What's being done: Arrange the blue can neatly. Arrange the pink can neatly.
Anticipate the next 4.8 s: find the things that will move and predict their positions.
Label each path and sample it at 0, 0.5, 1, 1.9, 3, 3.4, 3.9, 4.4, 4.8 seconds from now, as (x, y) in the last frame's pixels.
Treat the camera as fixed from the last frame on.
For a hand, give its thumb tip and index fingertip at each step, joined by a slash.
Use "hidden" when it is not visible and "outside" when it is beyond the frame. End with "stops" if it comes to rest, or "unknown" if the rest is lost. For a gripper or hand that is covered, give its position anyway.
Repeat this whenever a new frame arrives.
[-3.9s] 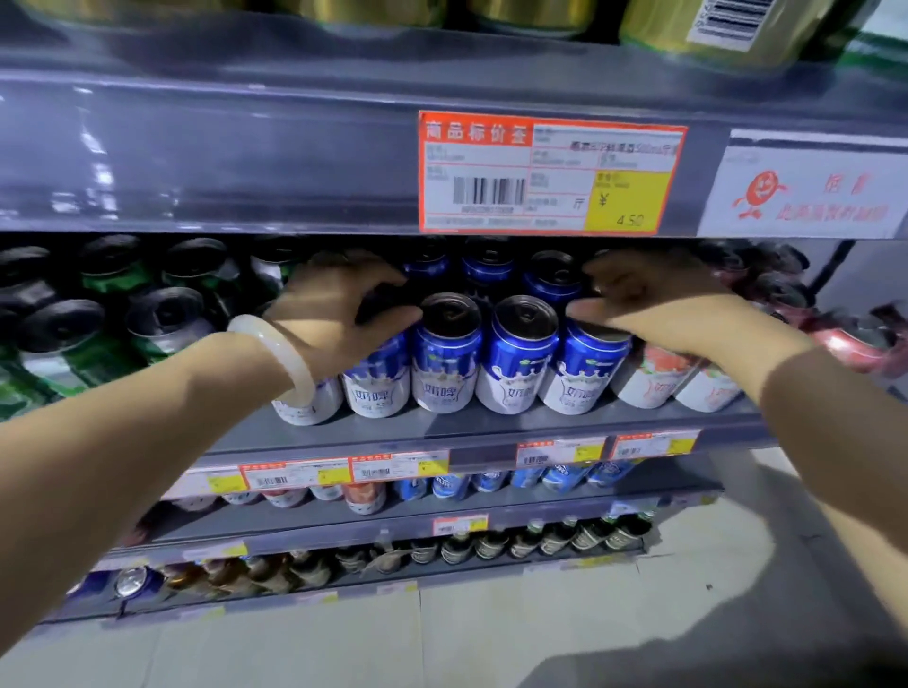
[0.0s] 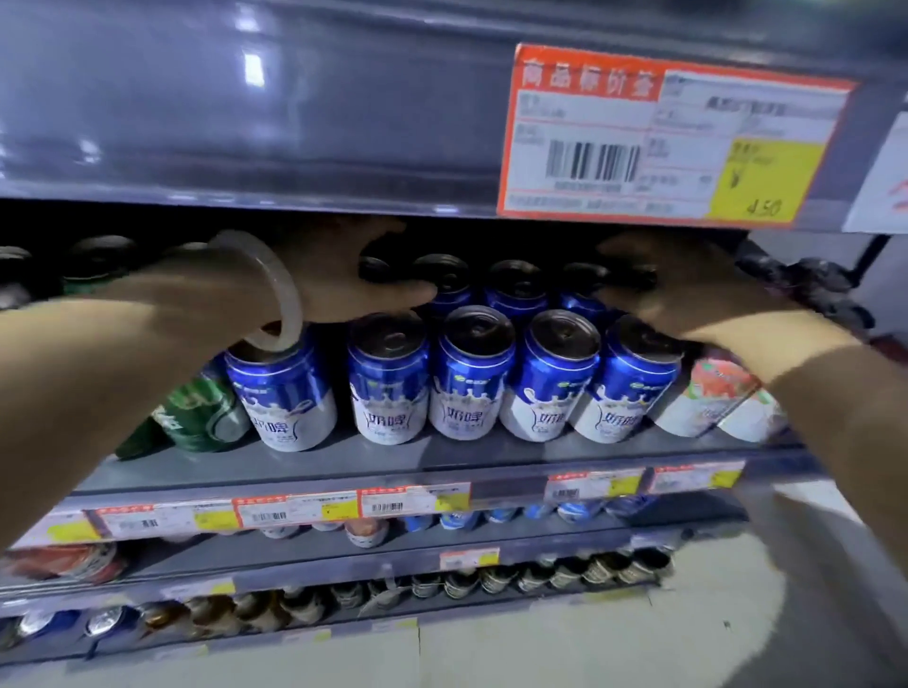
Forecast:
pink and white can: (702, 393) (702, 393) (702, 393) (739, 376) (741, 329) stops
pink and white can: hidden hidden hidden (848, 324) (810, 374) (818, 379) (834, 389) (816, 398) (836, 371)
pink and white can: hidden hidden hidden (892, 385) outside (893, 382) outside (897, 377) outside
pink and white can: hidden hidden hidden outside outside outside outside outside (896, 318)
left hand: (439, 302)/(417, 229) (455, 303)/(459, 252) (558, 334)/(539, 241) (778, 391)/(745, 303) (886, 381)/(863, 288) (856, 369)/(827, 331) outside/(892, 290) outside/(877, 295) (846, 439)/(843, 285)
right hand: (589, 293)/(583, 250) (578, 318)/(573, 261) (540, 331)/(547, 254) (821, 416)/(849, 341) (898, 397)/(899, 340) (885, 387)/(882, 314) outside (888, 377)/outside outside/(879, 302)

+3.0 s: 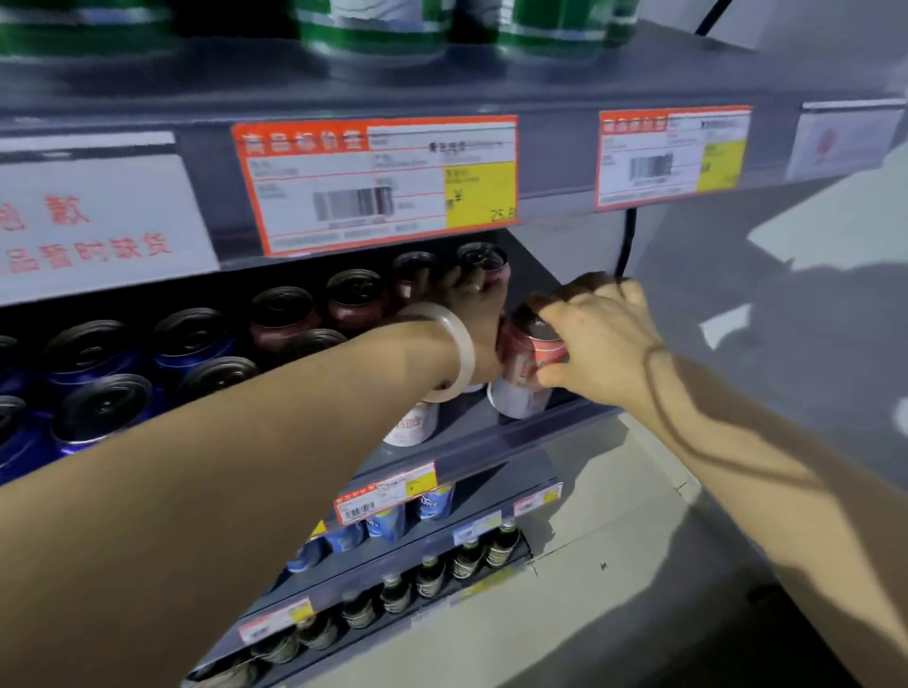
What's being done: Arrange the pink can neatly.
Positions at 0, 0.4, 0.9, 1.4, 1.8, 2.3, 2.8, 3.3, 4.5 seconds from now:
pink and white can: (411, 421) (411, 421) (411, 421) (411, 421) (411, 421) (411, 421) (411, 421) (411, 421) (408, 390)
pink and white can: (468, 362) (468, 367) (472, 376) (470, 385) (470, 358) (476, 356) (480, 364) (481, 363) (484, 376)
pink and white can: (528, 363) (525, 354) (530, 349) (529, 349) (529, 347) (536, 358) stops
pink and white can: (568, 348) (568, 348) (598, 332) (565, 305) (545, 286) (543, 275) stops
left hand: (517, 356)/(503, 267) (491, 350)/(471, 317) (531, 372)/(509, 267) (541, 351)/(510, 272) (482, 424)/(467, 271) (470, 398)/(478, 315) (504, 382)/(474, 314) (511, 379)/(487, 314) (490, 353)/(456, 305)
right hand: (528, 368)/(531, 312) (530, 358)/(520, 288) (576, 366)/(629, 273) (558, 341)/(571, 278) (577, 337)/(544, 271) (525, 370)/(503, 290) (544, 366)/(507, 300) (537, 357)/(524, 275) (510, 349)/(519, 296)

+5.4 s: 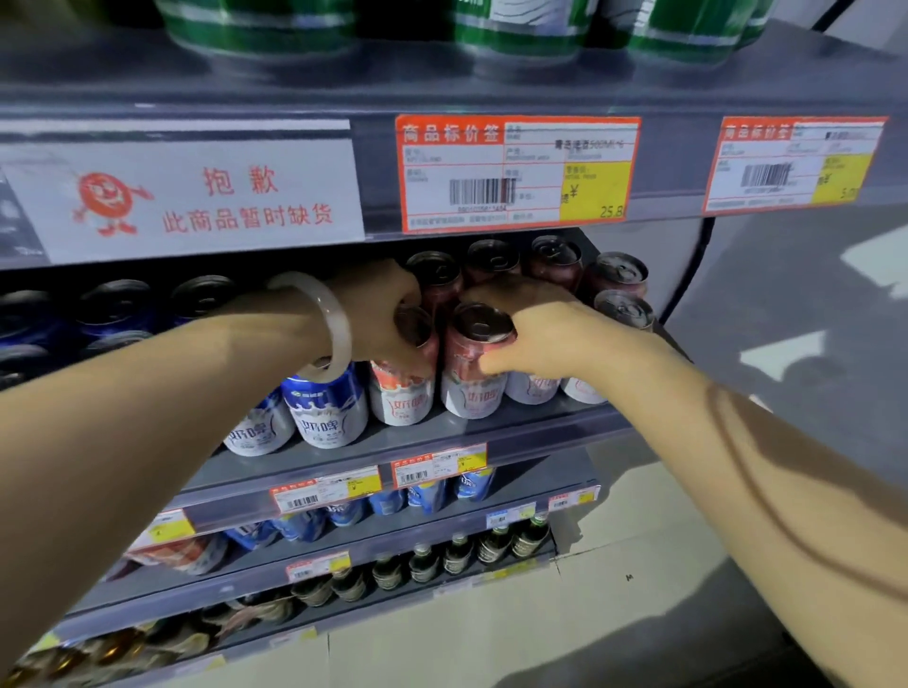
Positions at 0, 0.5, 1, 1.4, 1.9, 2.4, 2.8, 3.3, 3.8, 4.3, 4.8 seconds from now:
pink and white can: (403, 372) (442, 323) stops
pink and white can: (477, 362) (481, 362) (481, 391) (481, 391) (481, 391) (481, 391) (481, 391) (481, 391) (481, 391) (481, 391) (478, 367)
pink and white can: (533, 380) (533, 380) (533, 380) (533, 380) (533, 380) (533, 380) (533, 380) (533, 380) (533, 380) (547, 356) (541, 342)
pink and white can: (613, 329) (613, 329) (623, 349) (623, 338) (609, 332) (613, 333) (609, 333) (611, 333) (609, 334) (607, 337) (591, 352)
pink and white can: (617, 277) (617, 277) (629, 281) (639, 289) (655, 330) (662, 332) (658, 332) (663, 334) (658, 340) stops
left hand: (434, 376)/(414, 329) (519, 359)/(511, 275) (639, 350)/(625, 288) (633, 330)/(608, 294) (623, 340)/(591, 285) (615, 367)/(590, 295) (607, 352)/(583, 296) (621, 342)/(596, 299) (632, 355)/(591, 298) (586, 362)/(570, 297) (501, 402)/(502, 318)
right hand: (469, 366)/(458, 316) (637, 283)/(612, 240) (617, 298)/(599, 261) (636, 316)/(613, 267) (668, 338)/(637, 275) (662, 338)/(642, 260) (657, 337)/(634, 264) (650, 331)/(654, 283) (615, 354)/(618, 258) (602, 351)/(583, 284) (527, 358)/(516, 292)

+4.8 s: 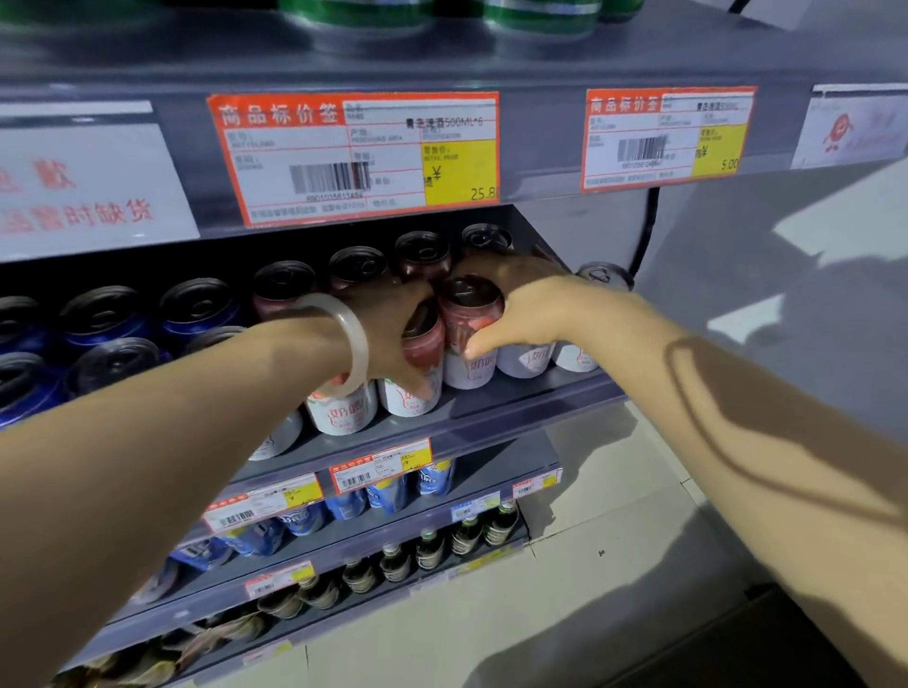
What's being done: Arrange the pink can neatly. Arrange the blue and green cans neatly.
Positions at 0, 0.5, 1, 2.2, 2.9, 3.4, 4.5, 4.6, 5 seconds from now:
blue and white can: (270, 433) (270, 433) (270, 433) (172, 434) (88, 426) stops
pink and white can: (342, 397) (342, 397) (326, 381) (293, 372) (293, 372) (293, 372) (293, 372) (293, 372) hidden
left hand: (435, 396)/(435, 310) (421, 380)/(438, 271) (358, 391)/(346, 312) (95, 431)/(64, 323) outside outside outside outside outside
right hand: (459, 349)/(447, 282) (463, 359)/(445, 273) (355, 366)/(341, 299) (106, 433)/(129, 338) outside/(20, 383) outside outside outside outside

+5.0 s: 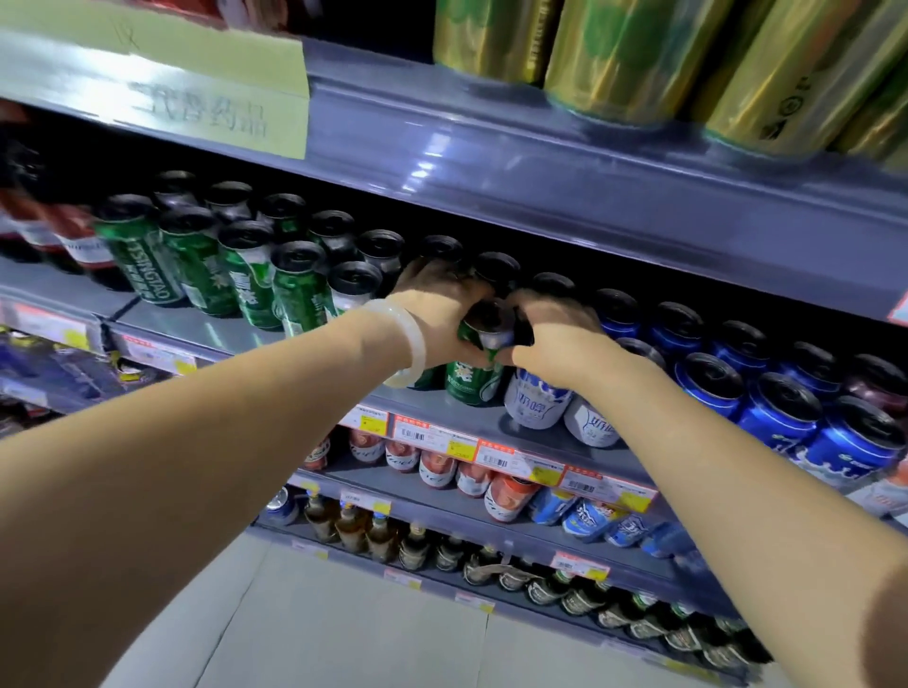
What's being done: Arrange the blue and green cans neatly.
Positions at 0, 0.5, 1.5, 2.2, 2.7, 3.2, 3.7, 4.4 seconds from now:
green beer can: (200, 261) (200, 261) (190, 258) (203, 259) (187, 264) (178, 262) (173, 264) (171, 243)
green beer can: (255, 274) (255, 274) (255, 274) (251, 271) (233, 277) (233, 274) (219, 277) (193, 272)
green beer can: (302, 287) (298, 288) (291, 290) (282, 312) (282, 312) (282, 312) (282, 312) (289, 290)
green beer can: (353, 291) (355, 323) (361, 341) stops
green beer can: (421, 372) (416, 332) (409, 351) stops
green beer can: (480, 353) (474, 375) stops
left hand: (497, 358)/(492, 301) (372, 326)/(370, 266) (198, 297)/(171, 218) (194, 266)/(212, 204) (176, 274)/(201, 220) (173, 262)/(207, 225) (177, 263)/(201, 227) (196, 271)/(231, 227)
right hand: (500, 350)/(501, 316) (388, 342)/(414, 282) (267, 295)/(292, 225) (220, 273)/(260, 210) (202, 283)/(245, 216) (217, 278)/(237, 212) (188, 280)/(230, 219) (264, 287)/(297, 248)

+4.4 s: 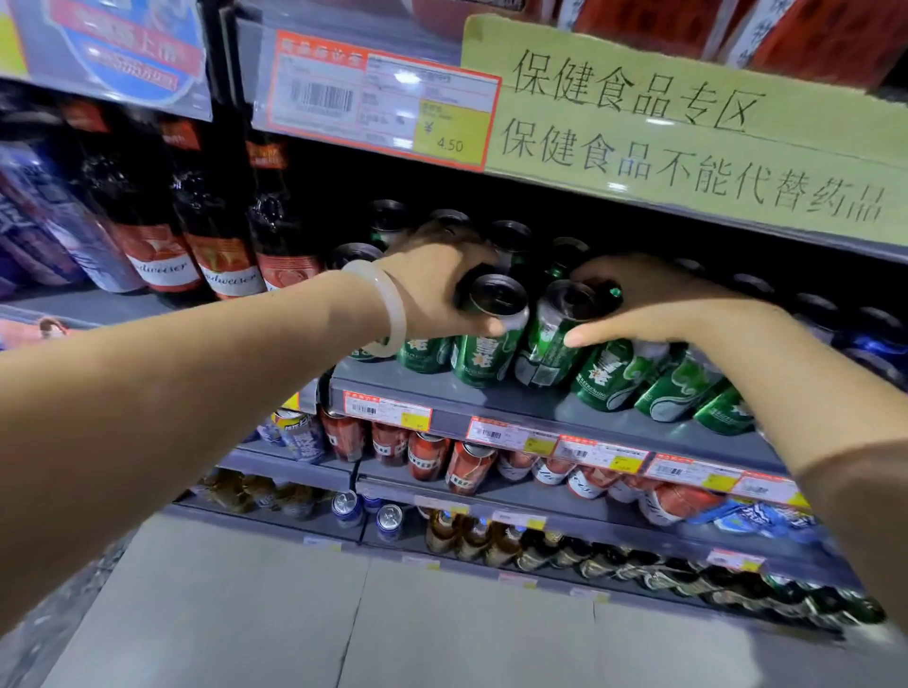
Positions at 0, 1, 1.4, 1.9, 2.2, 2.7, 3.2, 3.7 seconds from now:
green beer can: (490, 329) (491, 348) (491, 351) (494, 301) stops
green beer can: (556, 335) (555, 341) (557, 341) (553, 346) (544, 378) stops
green beer can: (678, 387) (678, 387) (678, 387) (678, 387) (693, 370) (689, 370) (697, 371) (697, 371)
green beer can: (729, 407) (729, 407) (729, 407) (729, 407) (729, 407) (729, 407) (745, 385) (736, 383)
left hand: (517, 333)/(500, 272) (520, 350)/(527, 281) (533, 352)/(537, 282) (578, 357)/(577, 287) (650, 354)/(655, 285) (656, 357)/(664, 301) (643, 374)/(654, 296) (638, 371)/(649, 290)
right hand: (560, 339)/(561, 288) (571, 347)/(542, 288) (617, 350)/(598, 265) (643, 357)/(612, 311) (674, 358)/(706, 330) (711, 365)/(688, 306) (744, 377)/(752, 291) (762, 381)/(749, 315)

